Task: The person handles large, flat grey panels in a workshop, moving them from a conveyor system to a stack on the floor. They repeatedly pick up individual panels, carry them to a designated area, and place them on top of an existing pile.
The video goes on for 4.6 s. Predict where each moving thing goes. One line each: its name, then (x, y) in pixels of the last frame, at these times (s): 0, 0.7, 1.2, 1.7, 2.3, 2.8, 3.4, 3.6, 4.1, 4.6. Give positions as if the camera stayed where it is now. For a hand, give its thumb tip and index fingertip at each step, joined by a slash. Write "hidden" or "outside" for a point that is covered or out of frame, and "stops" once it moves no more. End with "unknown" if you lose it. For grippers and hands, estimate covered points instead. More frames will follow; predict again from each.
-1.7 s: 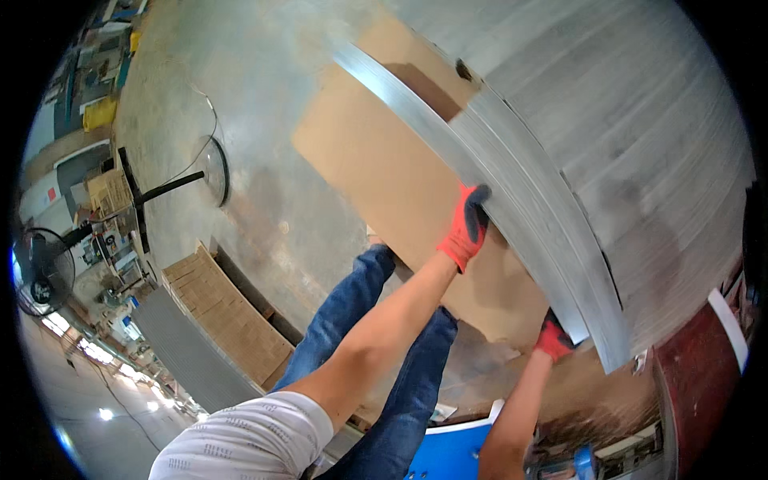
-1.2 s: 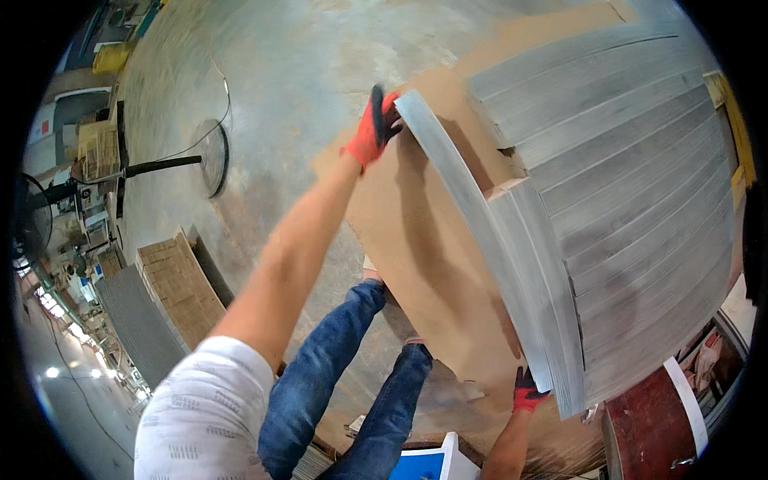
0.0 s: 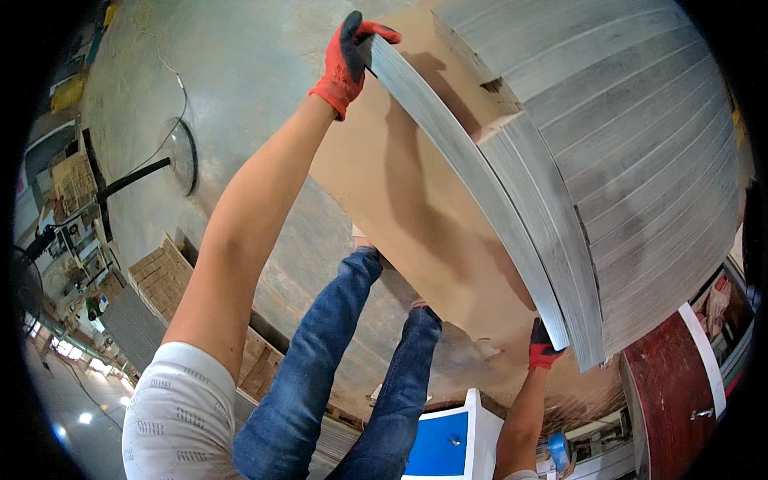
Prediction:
bundle of long grey panels: (486, 188) (495, 229) (506, 242) stops
left hand: (348, 14)/(385, 28) (427, 172)/(456, 170) (484, 198)/(484, 175) (348, 270)/(344, 257) (377, 455)/(403, 423) unknown
right hand: (563, 328)/(560, 310) (528, 298)/(522, 285) (517, 277)/(512, 272) (434, 340)/(442, 328) (472, 407)/(467, 407) (392, 432)/(388, 431) (337, 444)/(332, 437) (310, 435)/(306, 427) (236, 383)/(236, 378) (218, 376)/(221, 372)

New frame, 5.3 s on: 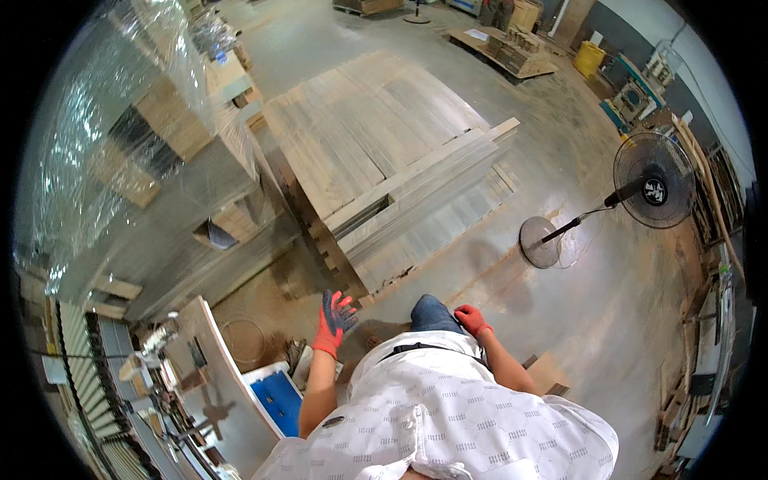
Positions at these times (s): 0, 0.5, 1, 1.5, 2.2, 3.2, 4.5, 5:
bundle of long grey panels: (422, 196) (422, 196) (422, 196) (422, 196) (427, 199) (437, 194) (398, 427) (319, 452)
left hand: (326, 293)/(340, 291) (332, 256)/(337, 266) (353, 298)/(362, 301) (343, 284)/(342, 284) (340, 267)/(339, 262) (412, 208)/(402, 232) (392, 476)/(377, 471) outside
right hand: (454, 313)/(453, 310) (488, 234)/(488, 239) (496, 179)/(495, 186) (505, 161)/(508, 166) (494, 140)/(489, 160) (525, 147)/(517, 159) (411, 251)/(381, 252) (283, 286)/(287, 293)

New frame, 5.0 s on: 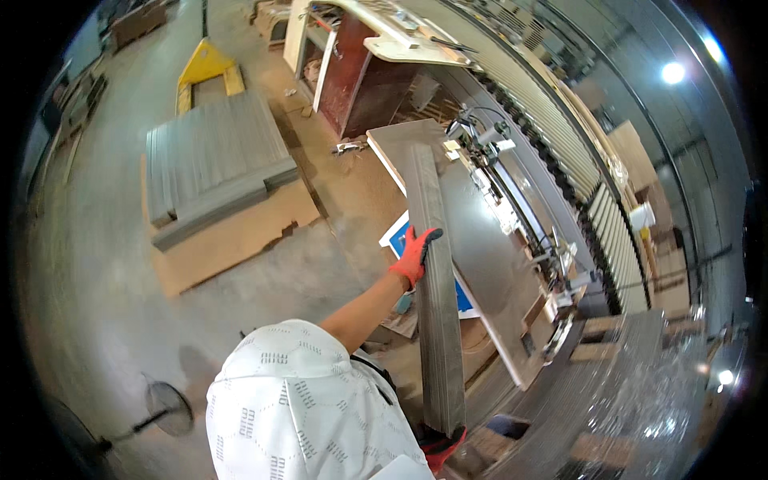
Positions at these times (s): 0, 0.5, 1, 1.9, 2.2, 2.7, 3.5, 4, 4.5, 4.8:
bundle of long grey panels: (437, 286) (475, 254) (448, 264) (458, 269) (443, 279) stops
long narrow grey panel: hidden hidden hidden hidden hidden hidden (322, 462) outside (518, 260) (509, 241)
left hand: (437, 231)/(416, 225) (472, 214)/(437, 221) (457, 220)/(433, 209) (457, 237)/(482, 233) (463, 242)/(498, 233) (467, 330)/(503, 342) (412, 407)/(437, 418) (454, 361)/(481, 377) (519, 260)/(536, 268) (497, 235)/(509, 229)
right hand: (462, 434)/(453, 419) (540, 356)/(537, 347) (522, 359)/(517, 352) (508, 338)/(537, 334) (400, 362)/(410, 371) (349, 444)/(342, 439) (337, 465)/(328, 455) (343, 462)/(327, 466) (497, 348)/(513, 355) (518, 352)/(519, 365)

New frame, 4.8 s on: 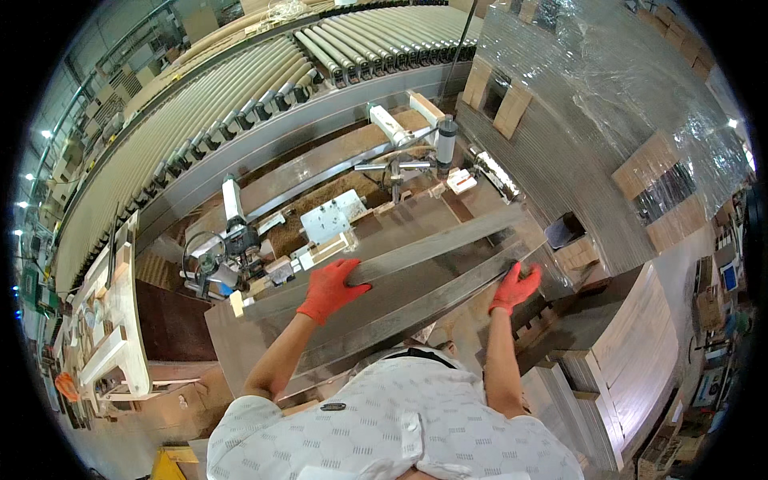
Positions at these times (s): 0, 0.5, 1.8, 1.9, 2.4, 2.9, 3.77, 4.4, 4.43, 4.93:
long narrow grey panel: (378, 266) (347, 244) (356, 223) (348, 226) (344, 236) (342, 237) (338, 239) (343, 242) (344, 239) (350, 227)
left hand: (370, 289)/(360, 261) (333, 262)/(326, 244) (345, 236)/(338, 227) (341, 238)/(334, 226) (347, 238)/(339, 235) (368, 237)/(353, 235) (363, 238)/(348, 228) (357, 242)/(346, 234) (357, 242)/(346, 234) (351, 241)/(343, 228)
right hand: (516, 265)/(530, 263) (490, 290)/(485, 283) (537, 289)/(538, 277) (532, 290)/(533, 279) (437, 298)/(439, 276) (398, 340)/(390, 308) (395, 333)/(395, 307) (390, 333)/(392, 314) (390, 333)/(392, 314) (386, 338)/(383, 312)

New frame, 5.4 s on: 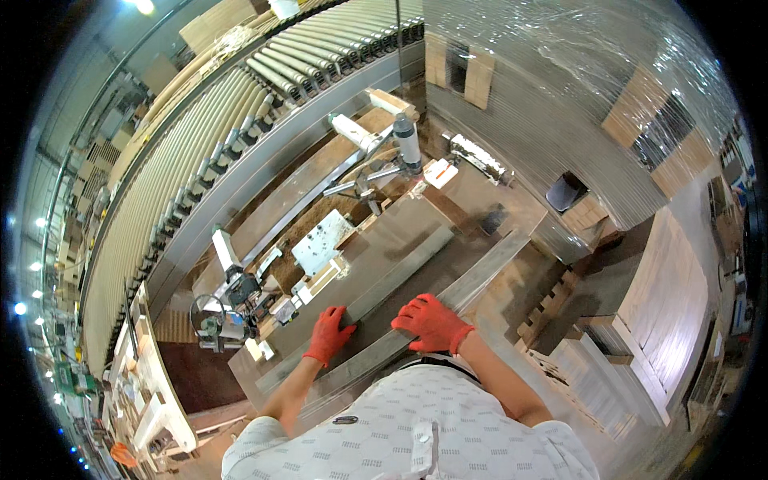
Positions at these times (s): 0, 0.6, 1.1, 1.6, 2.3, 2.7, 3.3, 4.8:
long narrow grey panel: hidden (381, 304) (333, 270) (332, 259) (310, 269) (305, 271) (309, 269) (335, 261)
left hand: (354, 328)/(345, 309) (380, 327)/(363, 301) (336, 287)/(324, 273) (340, 272)/(328, 263) (352, 265)/(335, 263) (352, 265)/(336, 263) (351, 263)/(335, 262) (345, 265)/(330, 258)
right hand: (410, 348)/(397, 326) (394, 316)/(381, 296) (401, 326)/(398, 308) (402, 330)/(402, 310) (432, 340)/(420, 319) (434, 341)/(421, 322) (434, 339)/(421, 319) (417, 339)/(410, 320)

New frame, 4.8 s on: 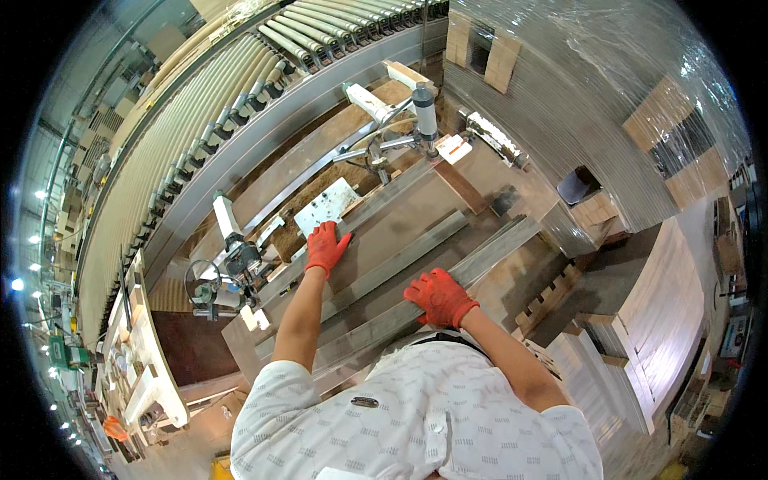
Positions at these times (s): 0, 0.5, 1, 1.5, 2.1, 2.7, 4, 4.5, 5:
long narrow grey panel: (342, 230) (344, 229) (366, 252) (366, 285) stops
long narrow grey panel: hidden hidden hidden hidden (385, 262) (340, 233) (345, 229) stops
left hand: (349, 236)/(334, 228) (346, 237)/(334, 225) (360, 269)/(350, 253) (350, 313)/(346, 290) (371, 286)/(356, 262) (329, 252)/(318, 239) (353, 232)/(331, 230) (355, 233)/(331, 229) (359, 227)/(336, 222)
right hand: (420, 317)/(415, 297) (421, 319)/(416, 296) (420, 321)/(414, 298) (418, 321)/(412, 297) (399, 273)/(392, 245) (420, 290)/(422, 271) (431, 311)/(418, 290) stops

